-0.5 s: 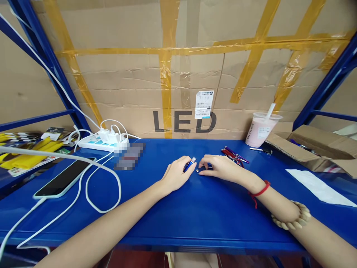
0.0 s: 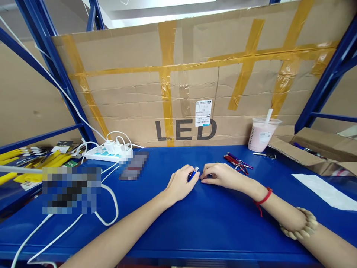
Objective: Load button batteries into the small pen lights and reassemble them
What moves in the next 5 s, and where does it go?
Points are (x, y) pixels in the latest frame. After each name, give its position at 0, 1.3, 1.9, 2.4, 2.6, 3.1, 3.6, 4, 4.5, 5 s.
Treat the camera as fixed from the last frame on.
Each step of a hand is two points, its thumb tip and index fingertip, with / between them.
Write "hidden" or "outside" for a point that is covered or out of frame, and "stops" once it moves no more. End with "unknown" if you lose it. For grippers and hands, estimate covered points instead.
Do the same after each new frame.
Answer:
silver button battery: (200, 179) hidden (202, 179) (203, 180) (203, 180) (198, 167) (198, 170) (198, 170) hidden hidden
left hand: (198, 172)/(192, 179) (198, 171)/(194, 179) (196, 170)/(198, 172) (197, 172)/(200, 173) (199, 172)/(199, 173) (200, 174)/(199, 175) (201, 177)/(199, 177) (200, 174)/(198, 175) (196, 168)/(196, 174) (199, 171)/(197, 177)
right hand: (202, 181)/(201, 181) (201, 183)/(200, 178) (202, 180)/(202, 179) (203, 182)/(202, 180) (202, 181)/(204, 181) (204, 169)/(200, 168) (202, 173)/(199, 173) (201, 170)/(202, 171) (206, 175)/(204, 171) (202, 180)/(202, 180)

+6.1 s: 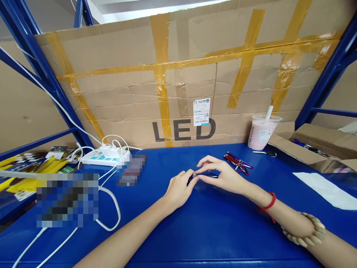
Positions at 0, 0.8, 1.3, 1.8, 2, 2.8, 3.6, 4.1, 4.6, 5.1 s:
blue pen light barrel: (192, 177) (192, 174) (192, 173) (196, 175) (195, 175) (196, 175) (200, 182) (199, 183) (200, 179) (193, 171)
small silver end cap: hidden hidden hidden (200, 171) (202, 172) (200, 172) (205, 181) (204, 183) (200, 176) (197, 169)
left hand: (197, 177)/(195, 182) (194, 174)/(197, 179) (196, 174)/(195, 179) (197, 177)/(196, 182) (197, 176)/(198, 180) (197, 177)/(200, 177) (200, 183)/(204, 186) (201, 185)/(203, 188) (199, 180)/(204, 179) (194, 173)/(199, 171)
right hand: (200, 175)/(197, 173) (218, 168)/(216, 169) (210, 166)/(209, 164) (200, 172)/(197, 166) (201, 170)/(197, 165) (200, 172)/(198, 169) (203, 185)/(207, 184) (203, 185)/(208, 192) (201, 180)/(207, 189) (203, 168)/(203, 166)

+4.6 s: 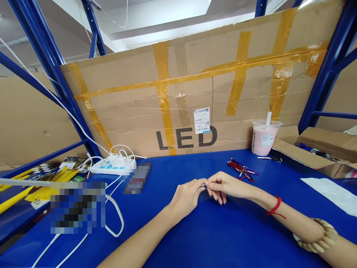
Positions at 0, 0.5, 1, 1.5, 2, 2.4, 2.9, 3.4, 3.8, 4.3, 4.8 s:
blue pen light barrel: (203, 185) (196, 177) (196, 178) (199, 181) (201, 185) (202, 187) (201, 186) (201, 187) (200, 187) (203, 191) (199, 187)
small silver end cap: (203, 182) (200, 176) (200, 177) (203, 181) (205, 185) (206, 187) (205, 185) (206, 187) (205, 186) (208, 190) (203, 186)
left hand: (202, 186)/(208, 185) (198, 179)/(202, 177) (197, 179)/(201, 179) (201, 181)/(207, 182) (203, 185)/(206, 191) (203, 186)/(207, 192) (202, 185)/(205, 189) (202, 187)/(207, 189) (202, 188)/(203, 190) (205, 191)/(206, 193) (202, 188)/(203, 190)
right hand: (204, 185)/(211, 196) (205, 174)/(206, 173) (205, 179)/(200, 176) (206, 182)/(202, 180) (206, 185)/(207, 186) (205, 188)/(208, 187) (203, 185)/(206, 187) (204, 188)/(206, 188) (204, 187)/(206, 188) (207, 191)/(212, 197) (201, 184)/(212, 199)

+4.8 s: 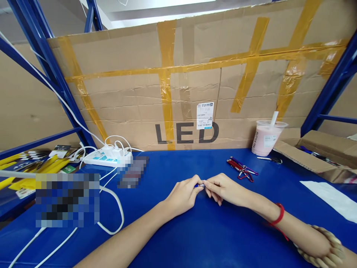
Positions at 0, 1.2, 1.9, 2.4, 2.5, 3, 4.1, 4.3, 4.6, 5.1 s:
blue pen light barrel: (198, 185) (196, 176) (197, 183) (196, 181) (196, 181) (195, 176) (199, 181) (201, 182) (199, 182) (198, 181)
small silver end cap: (202, 185) (200, 177) (203, 183) (202, 180) (202, 179) (200, 175) (203, 182) stops
left hand: (201, 186)/(202, 189) (197, 177)/(200, 178) (200, 185)/(201, 187) (199, 183)/(201, 184) (199, 183)/(203, 180) (197, 178)/(201, 176) (200, 181)/(204, 184) (200, 183)/(204, 186) (200, 183)/(201, 186) (200, 183)/(203, 181)
right hand: (200, 182)/(210, 198) (207, 180)/(201, 178) (202, 183)/(205, 183) (201, 180)/(201, 184) (201, 180)/(202, 184) (202, 175)/(206, 176) (206, 180)/(204, 182) (205, 181)/(205, 183) (202, 181)/(204, 182) (202, 183)/(203, 185)

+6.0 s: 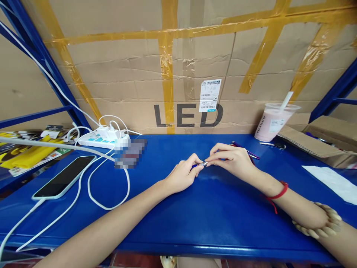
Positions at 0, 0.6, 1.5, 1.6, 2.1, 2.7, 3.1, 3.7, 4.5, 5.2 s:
small silver end cap: (205, 164) (214, 169) (214, 169) (214, 169) (204, 170) (205, 169) (205, 167) hidden hidden (210, 163)
left hand: (203, 166)/(203, 169) (198, 158)/(197, 160) (198, 158)/(196, 164) (200, 159)/(197, 165) (200, 158)/(196, 166) (202, 159)/(197, 167) (204, 162)/(201, 170) (207, 168)/(203, 174) (208, 168)/(205, 174) (206, 165)/(205, 171)
right hand: (207, 161)/(205, 162) (204, 162)/(204, 163) (207, 180)/(208, 175) (206, 174)/(207, 171) (202, 174)/(201, 171) (204, 171)/(202, 170) (201, 171)/(202, 170) (202, 172)/(203, 168) (210, 172)/(211, 169) (211, 165)/(212, 165)

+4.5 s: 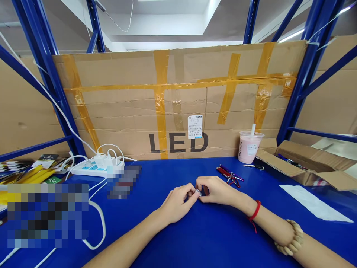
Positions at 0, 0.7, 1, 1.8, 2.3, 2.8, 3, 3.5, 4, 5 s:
blue pen light barrel: (192, 194) (194, 190) (194, 192) (192, 191) (190, 190) (192, 191) (192, 190) (191, 187) (189, 184) (190, 186)
small silver end cap: hidden (199, 188) (200, 182) (198, 182) (196, 182) (197, 186) (196, 185) (196, 185) (193, 182) (195, 186)
left hand: (198, 192)/(196, 199) (196, 190)/(197, 196) (197, 192)/(197, 195) (195, 192)/(195, 195) (195, 190)/(194, 192) (196, 192)/(194, 193) (194, 191)/(194, 192) (193, 187)/(193, 188) (191, 185)/(195, 186) (192, 187)/(197, 188)
right hand: (202, 196)/(202, 194) (202, 190)/(203, 189) (201, 182)/(202, 182) (199, 180)/(192, 178) (200, 184)/(193, 183) (199, 187)/(189, 179) (199, 188)/(190, 178) (198, 186)/(190, 179) (194, 183)/(193, 183) (194, 189)/(195, 187)

